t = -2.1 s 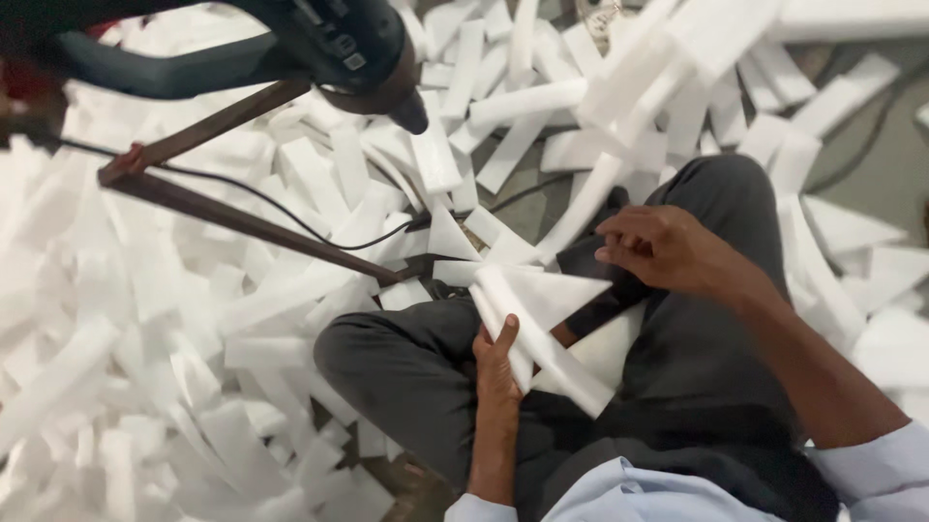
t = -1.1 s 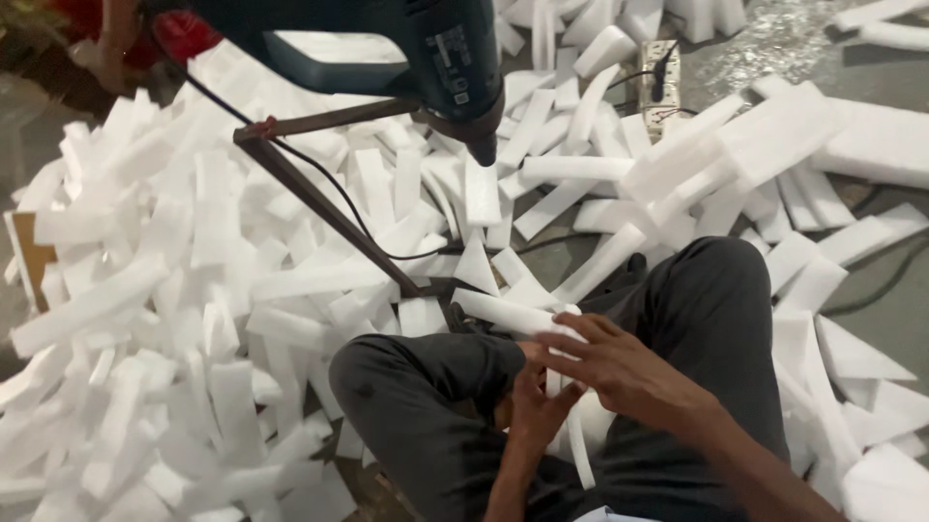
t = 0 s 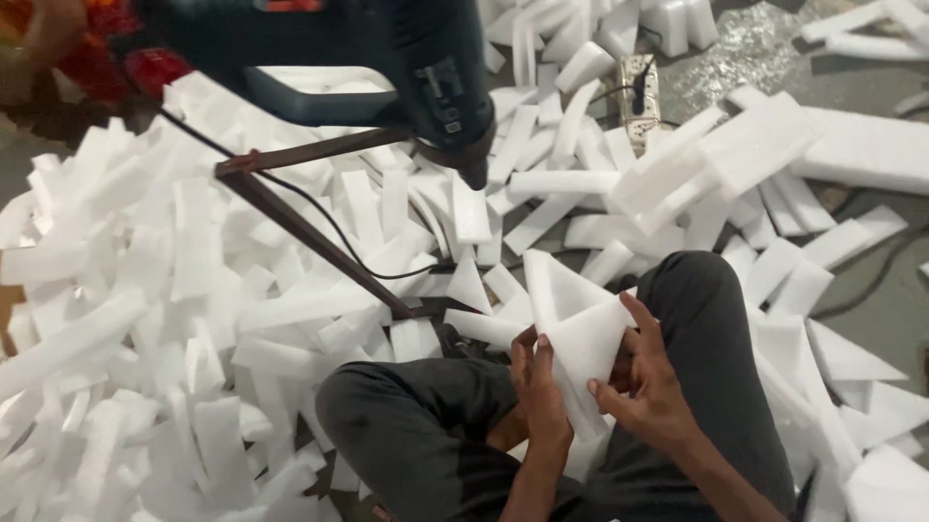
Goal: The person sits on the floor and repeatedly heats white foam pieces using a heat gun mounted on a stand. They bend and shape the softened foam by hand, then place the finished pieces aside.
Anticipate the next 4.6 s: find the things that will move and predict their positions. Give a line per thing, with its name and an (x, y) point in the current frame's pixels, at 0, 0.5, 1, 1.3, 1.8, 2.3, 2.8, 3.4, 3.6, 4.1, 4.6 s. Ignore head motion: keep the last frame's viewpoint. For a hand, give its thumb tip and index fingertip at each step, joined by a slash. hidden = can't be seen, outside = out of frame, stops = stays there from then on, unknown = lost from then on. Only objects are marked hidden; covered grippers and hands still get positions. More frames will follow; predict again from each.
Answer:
white foam strip with triangular side (corner piece): (555, 326) (553, 304) (555, 290) (553, 283) (554, 287) (537, 294) (534, 302) (512, 268) (505, 245) (498, 201) (526, 254)
white foam triangle: (592, 345) (610, 318) (601, 304) (600, 304) (596, 311) (581, 318) (578, 324) (549, 293) (536, 260) (519, 188) (549, 263)
left hand: (543, 341)/(543, 329) (564, 349)/(539, 317) (581, 349)/(539, 300) (578, 340)/(539, 293) (569, 338)/(537, 297) (556, 339)/(522, 304) (551, 341)/(518, 309) (455, 322)/(494, 269) (439, 284)/(485, 233) (426, 193)/(464, 159) (523, 273)/(505, 258)
right hand: (594, 383)/(627, 294) (624, 332)/(646, 288) (609, 307)/(642, 263) (608, 306)/(633, 263) (602, 312)/(612, 290) (586, 321)/(595, 297) (583, 325)/(592, 310) (559, 287)/(563, 277) (546, 254)/(551, 252) (517, 167)/(523, 173) (551, 277)/(560, 282)

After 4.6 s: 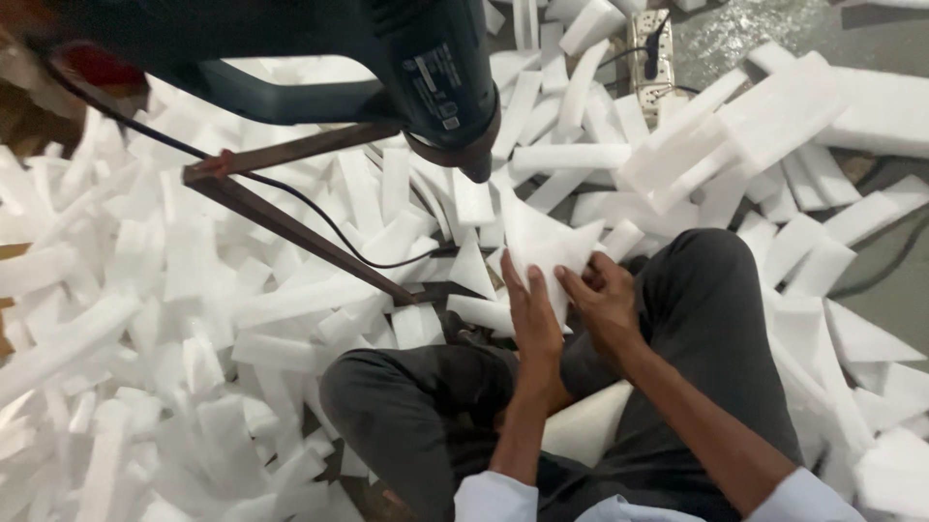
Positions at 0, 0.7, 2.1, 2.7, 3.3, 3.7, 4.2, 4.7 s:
white foam strip with triangular side (corner piece): (534, 249) (598, 290) (590, 304) (527, 369) (513, 317) (510, 305) (554, 382) (573, 353)
white foam triangle: (559, 258) (627, 292) (616, 303) (524, 350) (527, 325) (528, 316) (572, 389) (616, 362)
teal heat gun on metal stand: (414, 70) (427, 40) outside (421, 45) stops
left hand: (531, 272)/(512, 253) (274, 163)/(232, 145) (231, 160)/(189, 177) (385, 373)/(401, 346) (462, 283)/(475, 243) (484, 281)/(478, 243) (535, 349)/(528, 309) (556, 343)/(516, 310)
right hand: (561, 272)/(570, 278) (641, 289)/(633, 276) (629, 306)/(621, 296) (613, 371)/(604, 357) (616, 247)/(542, 274) (610, 241)/(546, 273) (596, 332)/(575, 319) (629, 373)/(641, 310)

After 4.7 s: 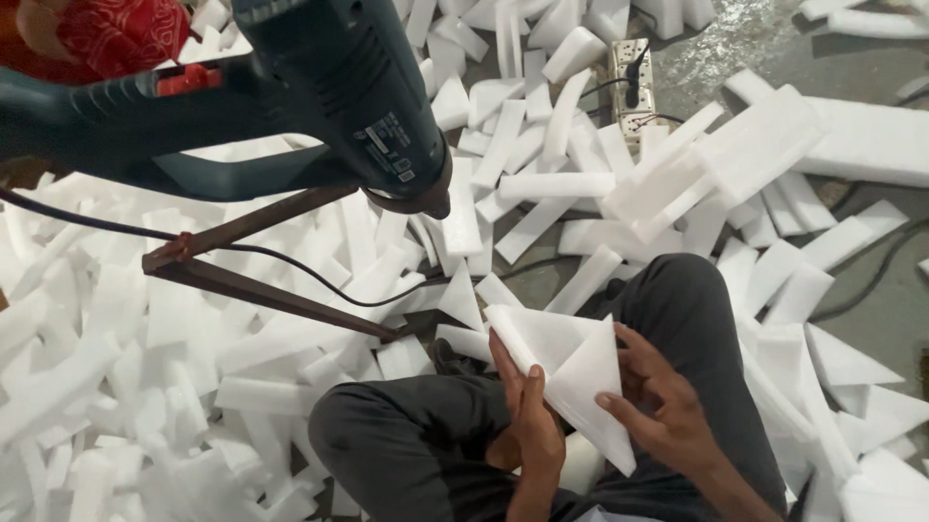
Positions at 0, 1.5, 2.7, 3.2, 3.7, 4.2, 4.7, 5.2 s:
white foam strip with triangular side (corner piece): (552, 374) (565, 406) (507, 232) (554, 328) (576, 391) (543, 371) (529, 251) (513, 282)
white foam triangle: (595, 384) (584, 406) (515, 221) (559, 318) (583, 383) (543, 380) (522, 263) (507, 295)
left hand: (535, 365)/(496, 328) (504, 380)/(509, 330) (400, 213)/(432, 160) (489, 297)/(489, 269) (545, 372)/(512, 332) (514, 370)/(487, 337) (485, 260)/(468, 232) (447, 263)/(453, 263)
right hand: (607, 396)/(620, 331) (567, 397)/(542, 333) (485, 198)/(464, 164) (519, 305)/(508, 265) (551, 366)/(535, 338) (579, 406)/(570, 347) (551, 295)/(558, 243) (540, 324)/(539, 284)

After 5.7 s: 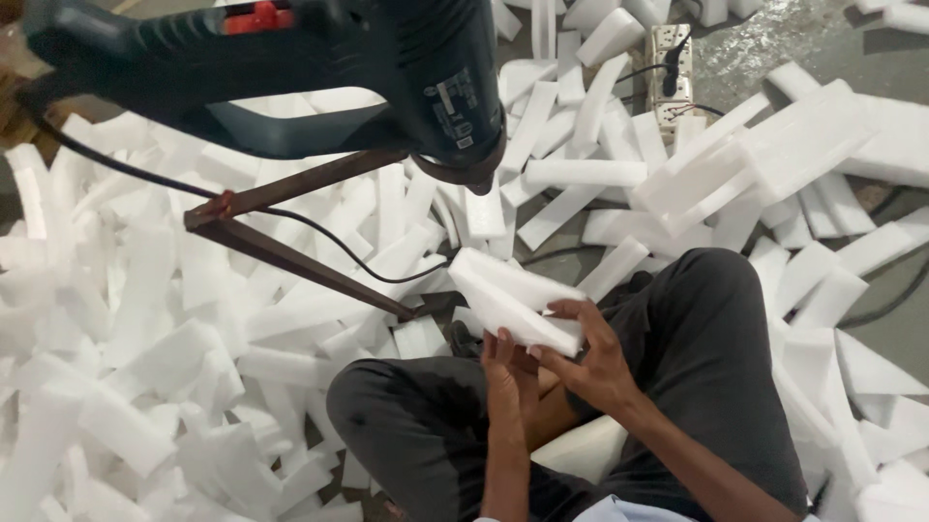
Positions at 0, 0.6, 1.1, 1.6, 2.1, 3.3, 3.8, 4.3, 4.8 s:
white foam strip with triangular side (corner piece): (515, 302) (534, 344) (548, 343) (553, 358) (552, 356) (548, 260) (534, 221) (555, 328) (581, 385)
white foam triangle: (508, 312) (541, 341) (566, 343) (568, 358) (566, 357) (558, 250) (541, 213) (561, 320) (587, 379)
left hand: (504, 332)/(504, 311) (502, 379)/(492, 352) (499, 353)/(493, 306) (534, 369)/(499, 295) (532, 373)/(500, 285) (426, 253)/(473, 207) (412, 198)/(464, 163) (497, 307)/(497, 280) (537, 355)/(525, 334)
right hand: (536, 353)/(553, 312) (560, 320)/(555, 289) (561, 328)/(557, 282) (559, 346)/(544, 301) (556, 345)/(539, 298) (536, 232)/(515, 205) (510, 184)/(498, 163) (529, 310)/(516, 285) (550, 362)/(535, 341)

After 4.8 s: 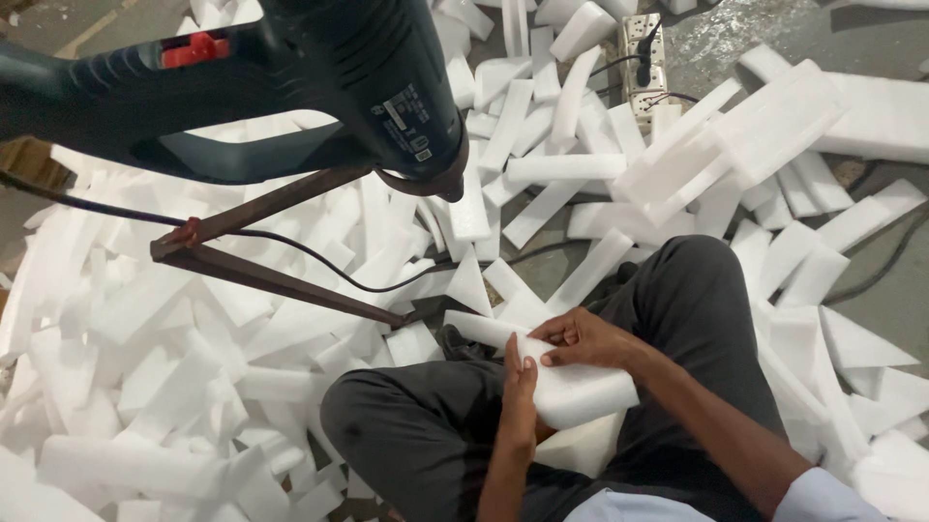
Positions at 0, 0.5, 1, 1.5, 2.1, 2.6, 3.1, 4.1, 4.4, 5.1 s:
white foam strip with triangular side (corner piece): (575, 384) (512, 372) (499, 287) (520, 218) (507, 261) (532, 358) (568, 132) (574, 43) stops
white foam triangle: (581, 377) (515, 378) (500, 300) (517, 232) (504, 273) (531, 367) (568, 132) (574, 43) stops
white foam strip: hidden hidden hidden hidden hidden hidden hidden (729, 340) (736, 329) (597, 339)
left hand: (528, 356)/(516, 334) (486, 372)/(456, 345) (471, 312)/(450, 283) (484, 230)/(464, 205) (477, 271)/(463, 256) (481, 366)/(492, 356) (484, 357)/(503, 355) (481, 353)/(498, 354) (479, 351)/(496, 353) (560, 390)/(540, 347)
right hand: (542, 363)/(526, 341) (571, 362)/(558, 336) (539, 314)/(552, 263) (556, 252)/(582, 204) (544, 294)/(561, 252) (568, 383)/(576, 333) (607, 129)/(627, 80) (712, 373)/(749, 318) (731, 342)/(758, 310) (632, 343)/(631, 321)

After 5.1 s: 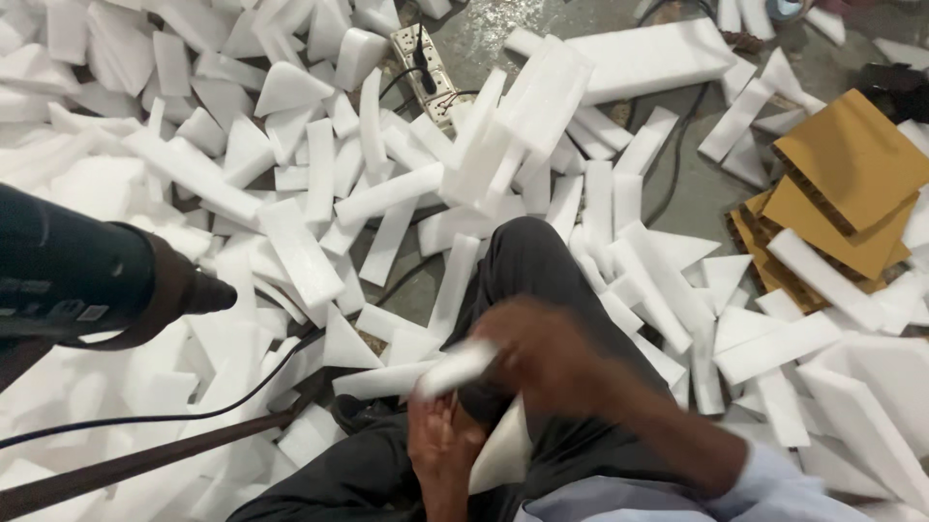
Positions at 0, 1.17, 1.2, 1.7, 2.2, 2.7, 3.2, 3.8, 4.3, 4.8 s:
white foam strip: (457, 368) (431, 447) (430, 445) (431, 421) (400, 424) (413, 415) (410, 412) (424, 389) (428, 374) (420, 370)
white foam triangle: (679, 249) (702, 195) (698, 186) (624, 250) (461, 254) (449, 298) (427, 349) (450, 366) (451, 357) (445, 361)
small white foam triangle: hidden hidden hidden hidden (409, 285) (374, 297) stops
left hand: (465, 417)/(434, 380) (386, 446)/(425, 418) (387, 445)/(425, 418) (403, 424)/(432, 409) (378, 438)/(390, 411) (392, 421)/(403, 409) (392, 423)/(396, 407) (416, 408)/(404, 383) (454, 415)/(416, 372) (442, 409)/(407, 371)
right hand: (491, 356)/(481, 335) (690, 207)/(720, 192) (686, 195)/(723, 174) (586, 231)/(578, 223) (457, 245)/(460, 208) (457, 260)/(452, 279) (437, 347)/(441, 351) (461, 351)/(457, 356) (462, 341)/(456, 348) (458, 349)/(454, 358)

